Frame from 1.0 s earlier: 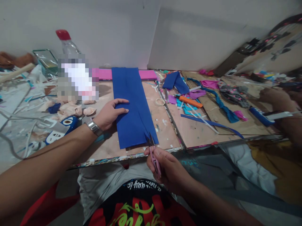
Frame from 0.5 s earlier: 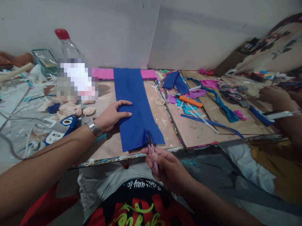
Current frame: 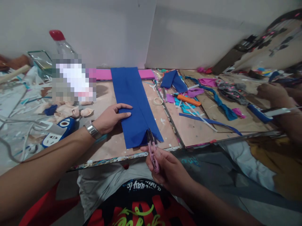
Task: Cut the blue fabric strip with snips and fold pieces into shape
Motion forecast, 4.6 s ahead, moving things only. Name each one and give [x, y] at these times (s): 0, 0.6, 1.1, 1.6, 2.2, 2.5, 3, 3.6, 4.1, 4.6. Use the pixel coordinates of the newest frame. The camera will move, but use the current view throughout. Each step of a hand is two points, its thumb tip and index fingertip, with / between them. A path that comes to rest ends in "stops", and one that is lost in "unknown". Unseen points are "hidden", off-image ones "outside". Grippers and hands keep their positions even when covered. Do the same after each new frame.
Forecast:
left hand: [134, 114]/[132, 108] [131, 114]/[131, 104] [132, 116]/[132, 106] [132, 118]/[133, 109] [131, 116]/[133, 109] [131, 117]/[133, 110] [134, 119]/[135, 111] stops
right hand: [152, 150]/[143, 151] [151, 150]/[142, 154] [153, 145]/[145, 150] [153, 146]/[143, 148] [153, 147]/[143, 149] [151, 148]/[142, 149] [152, 143]/[152, 162] [153, 145]/[147, 151] [153, 145]/[148, 152] [154, 143]/[154, 161]

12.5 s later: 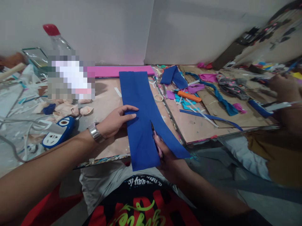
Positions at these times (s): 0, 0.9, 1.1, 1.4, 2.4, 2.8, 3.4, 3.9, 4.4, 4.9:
long blue fabric strip: [143, 121] [143, 123] [143, 123] [143, 123] [143, 124] stops
left hand: [140, 116]/[138, 110] [142, 122]/[140, 114] [142, 123]/[140, 114] [142, 123]/[140, 114] [141, 123]/[141, 116] [141, 124]/[141, 116] [140, 118]/[139, 109] [142, 124]/[143, 110] stops

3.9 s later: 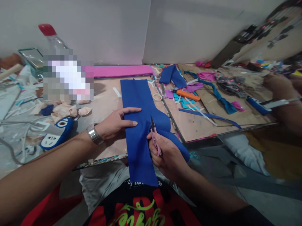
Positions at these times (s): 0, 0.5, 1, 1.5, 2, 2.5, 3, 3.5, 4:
left hand: [140, 124]/[141, 110] [141, 123]/[141, 110] [139, 122]/[140, 106] [139, 120]/[139, 106] [140, 122]/[140, 108] [140, 122]/[140, 108] [141, 124]/[142, 109] [141, 122]/[141, 108] [137, 117]/[136, 104]

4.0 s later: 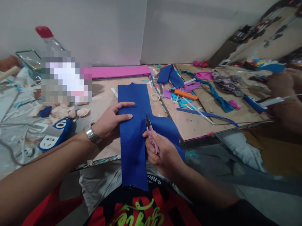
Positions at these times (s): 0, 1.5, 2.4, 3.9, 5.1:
long blue fabric strip: [138, 130] [138, 129] [133, 125] [130, 122] [125, 120]
pink thread snips: [151, 134] [152, 132] [152, 146] [143, 99] [138, 117]
left hand: [135, 116]/[134, 104] [136, 118]/[135, 101] [126, 107]/[122, 94] [120, 106]/[114, 88] [116, 101]/[114, 89]
right hand: [150, 129]/[143, 135] [151, 127]/[143, 133] [152, 145]/[147, 146] [141, 86]/[133, 97] [132, 107]/[129, 120]

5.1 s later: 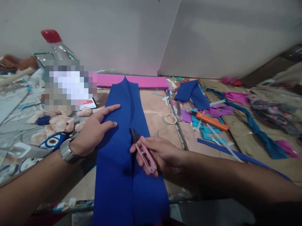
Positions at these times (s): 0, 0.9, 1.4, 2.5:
long blue fabric strip: [126, 148] [128, 150] [129, 150] [133, 153]
left hand: [119, 122]/[121, 105] [125, 131]/[121, 103] [127, 128]/[117, 100] [129, 132]/[120, 106]
right hand: [138, 136]/[131, 152] [137, 138]/[130, 152] [141, 138]/[143, 142] [140, 140]/[140, 146]

